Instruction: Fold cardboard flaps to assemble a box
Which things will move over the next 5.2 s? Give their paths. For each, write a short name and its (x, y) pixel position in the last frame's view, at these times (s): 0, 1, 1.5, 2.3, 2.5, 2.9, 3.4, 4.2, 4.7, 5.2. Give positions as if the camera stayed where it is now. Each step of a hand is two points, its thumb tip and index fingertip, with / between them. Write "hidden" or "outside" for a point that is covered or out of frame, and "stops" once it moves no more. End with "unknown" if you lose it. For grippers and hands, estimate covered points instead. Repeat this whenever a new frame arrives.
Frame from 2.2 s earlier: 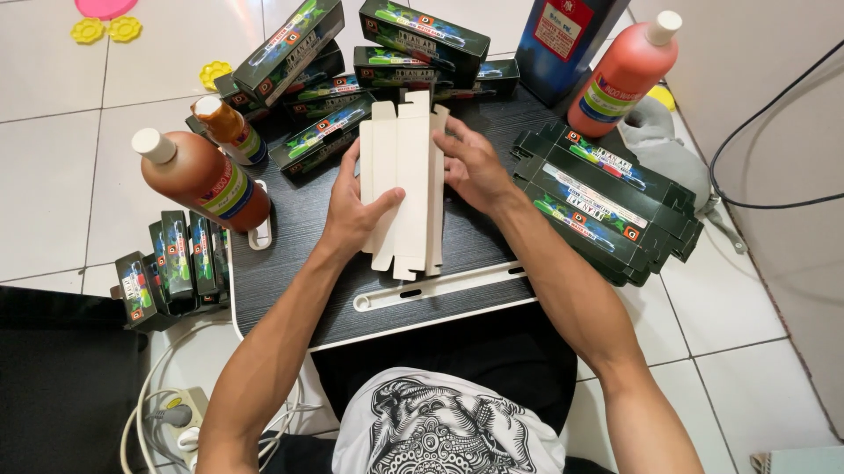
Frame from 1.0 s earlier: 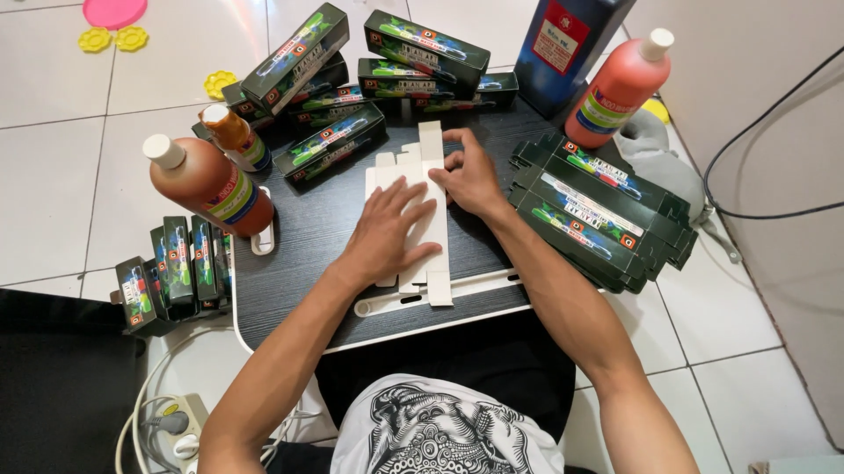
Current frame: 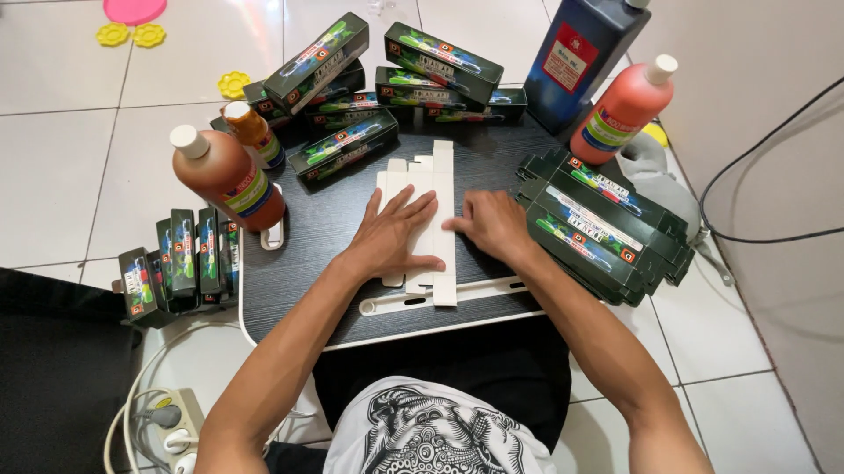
left hand: (450, 270)/(436, 204) (448, 282)/(436, 205) (447, 282)/(436, 202) (444, 285)/(438, 207) (442, 285)/(439, 208) (435, 218)/(399, 162) (401, 200)/(381, 177) (397, 193)/(378, 173) stops
right hand: (447, 225)/(468, 226) (442, 236)/(465, 209) (440, 192)/(465, 183) (435, 181)/(451, 160) (437, 179)/(448, 152) (444, 169)/(449, 158) (444, 183)/(431, 151) (445, 193)/(454, 142) (454, 204)/(464, 191) (461, 200)/(469, 186)

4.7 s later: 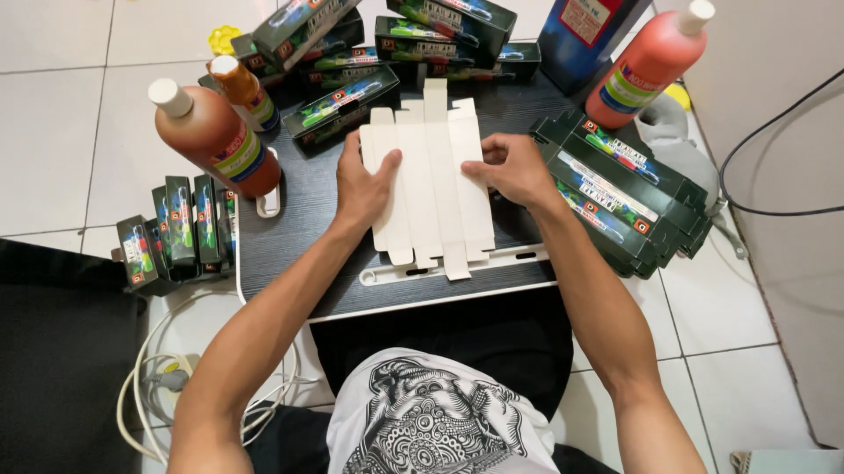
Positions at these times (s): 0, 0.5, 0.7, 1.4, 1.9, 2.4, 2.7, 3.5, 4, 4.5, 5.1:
flat white cardboard box blank: (427, 183) (429, 182) (429, 179) (430, 190) (442, 207) stops
left hand: (394, 149)/(373, 131) (399, 154)/(377, 135) (396, 151)/(377, 135) (388, 150)/(364, 120) (406, 156)/(400, 156) (400, 170)/(397, 160) (395, 172)/(396, 164) (398, 160)/(394, 163) (395, 159)/(389, 156) (395, 161)/(394, 168) (395, 156)/(384, 169)
right hand: (461, 169)/(472, 156) (468, 165)/(477, 150) (471, 162)/(478, 150) (473, 170)/(477, 153) (421, 173)/(428, 154) (425, 171)/(428, 159) stops

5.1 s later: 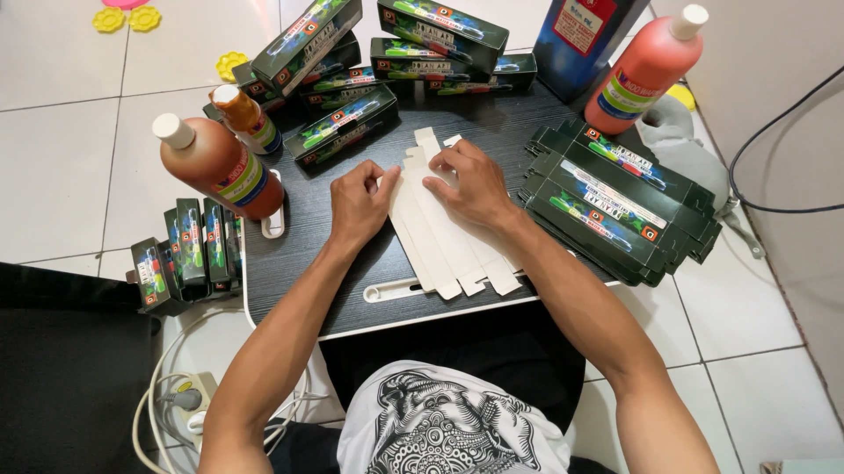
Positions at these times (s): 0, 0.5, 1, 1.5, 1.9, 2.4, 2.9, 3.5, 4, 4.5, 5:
flat white cardboard box blank: (446, 220) (440, 219) (436, 219) (447, 221) (447, 220) (451, 222) (454, 225) (453, 241) (456, 252) (446, 240) (447, 239)
left hand: (396, 171)/(386, 183) (381, 172)/(375, 142) (393, 176)/(378, 142) (418, 177)/(419, 176) (416, 179)/(416, 171) (418, 177)/(416, 170) (420, 181)/(418, 173) (418, 201)/(416, 196) (422, 212)/(418, 203) (414, 201)/(408, 197) (413, 199)/(409, 193)
right hand: (428, 180)/(432, 168) (426, 190)/(430, 169) (435, 189)/(448, 157) (446, 187)/(426, 173) (428, 191)/(424, 174) (425, 192)/(421, 172) (428, 189)/(432, 172) (429, 212)/(432, 187) (433, 228)/(432, 198) (423, 212)/(422, 189) (425, 206)/(430, 187)

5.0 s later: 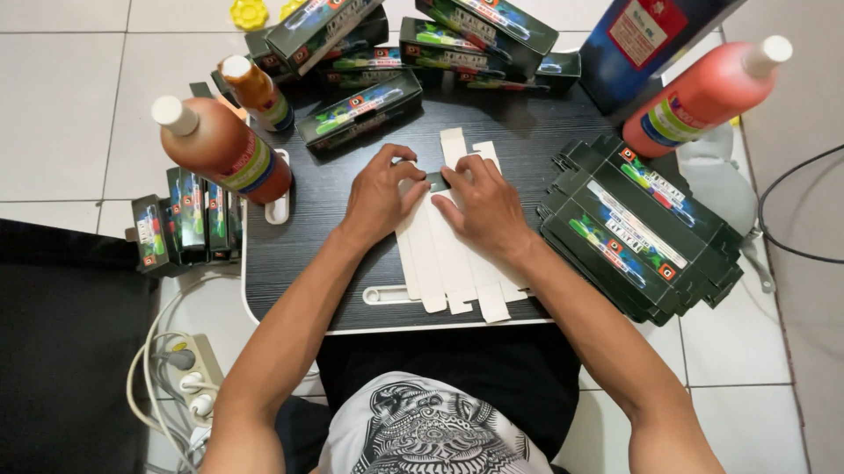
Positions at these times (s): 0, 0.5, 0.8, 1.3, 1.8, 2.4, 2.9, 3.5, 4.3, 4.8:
left hand: (424, 185)/(419, 178) (422, 182)/(419, 177) (430, 182)/(423, 171) (419, 158)/(421, 145) (428, 173)/(410, 110) (416, 158)/(417, 125) (423, 156)/(417, 105) (439, 190)/(440, 182) (447, 196)/(436, 180) (442, 196)/(432, 178)
right hand: (435, 196)/(442, 175) (436, 187)/(443, 173) (443, 188)/(452, 161) (447, 181)/(483, 125) (441, 191)/(463, 146) (444, 187)/(466, 158) (445, 187)/(467, 158) (450, 189)/(464, 159) (452, 201)/(443, 164) (451, 197)/(448, 158)

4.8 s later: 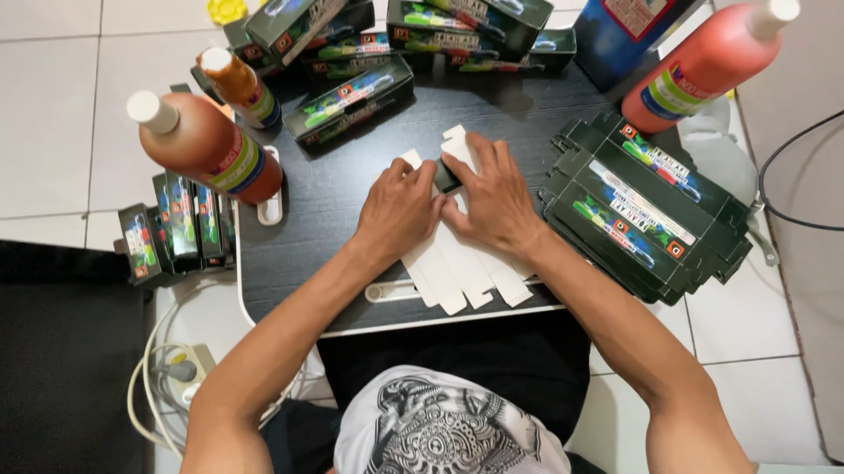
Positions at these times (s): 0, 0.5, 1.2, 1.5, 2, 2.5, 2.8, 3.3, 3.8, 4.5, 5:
flat white cardboard box blank: (455, 229) (455, 229) (447, 244) (448, 245) (450, 242) (453, 239) (450, 242) (435, 242) (423, 183) (460, 206) (464, 228)
left hand: (441, 197)/(430, 180) (428, 171)/(430, 169) (414, 159)/(411, 134) (407, 164)/(407, 137) (436, 183)/(446, 176) (451, 187)/(442, 173) (460, 188)/(441, 174) (408, 150)/(406, 153) (319, 129)/(324, 129) (357, 141)/(391, 138) (412, 181)/(407, 157)
right hand: (450, 198)/(445, 158) (470, 165)/(476, 123) (463, 166)/(459, 151) (466, 162)/(460, 166) (476, 173)/(463, 174) (475, 173)/(460, 167) (476, 176)/(462, 164) (462, 184)/(466, 143) (499, 148)/(545, 93) (513, 162)/(532, 115) (444, 186)/(453, 156)

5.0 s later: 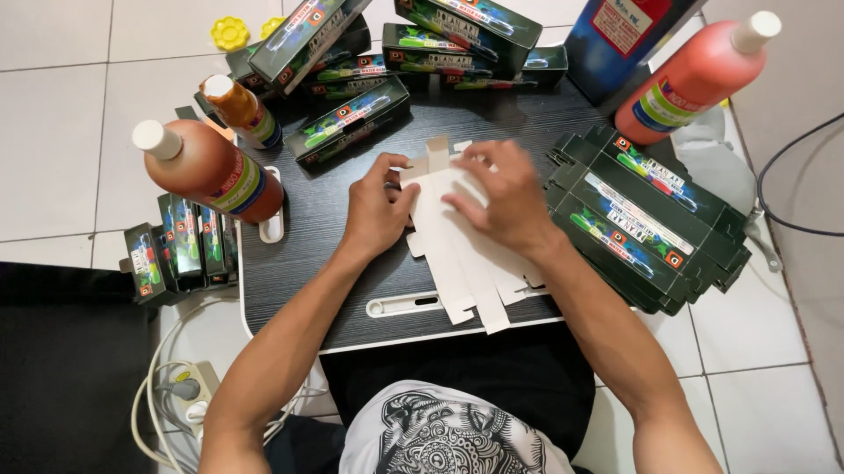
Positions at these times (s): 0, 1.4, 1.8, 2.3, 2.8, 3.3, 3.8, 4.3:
left hand: (413, 188)/(408, 166) (425, 211)/(410, 199) (429, 197)/(412, 186) (403, 180)/(396, 147) (425, 193)/(429, 186) (393, 184)/(400, 184) (420, 197)/(419, 195) (421, 191)/(415, 194)
right hand: (445, 193)/(453, 163) (442, 202)/(419, 180) (442, 194)/(435, 174) (440, 199)/(443, 170) (444, 197)/(447, 166) (461, 200)/(431, 192) (454, 200)/(423, 185) (463, 186)/(445, 179)

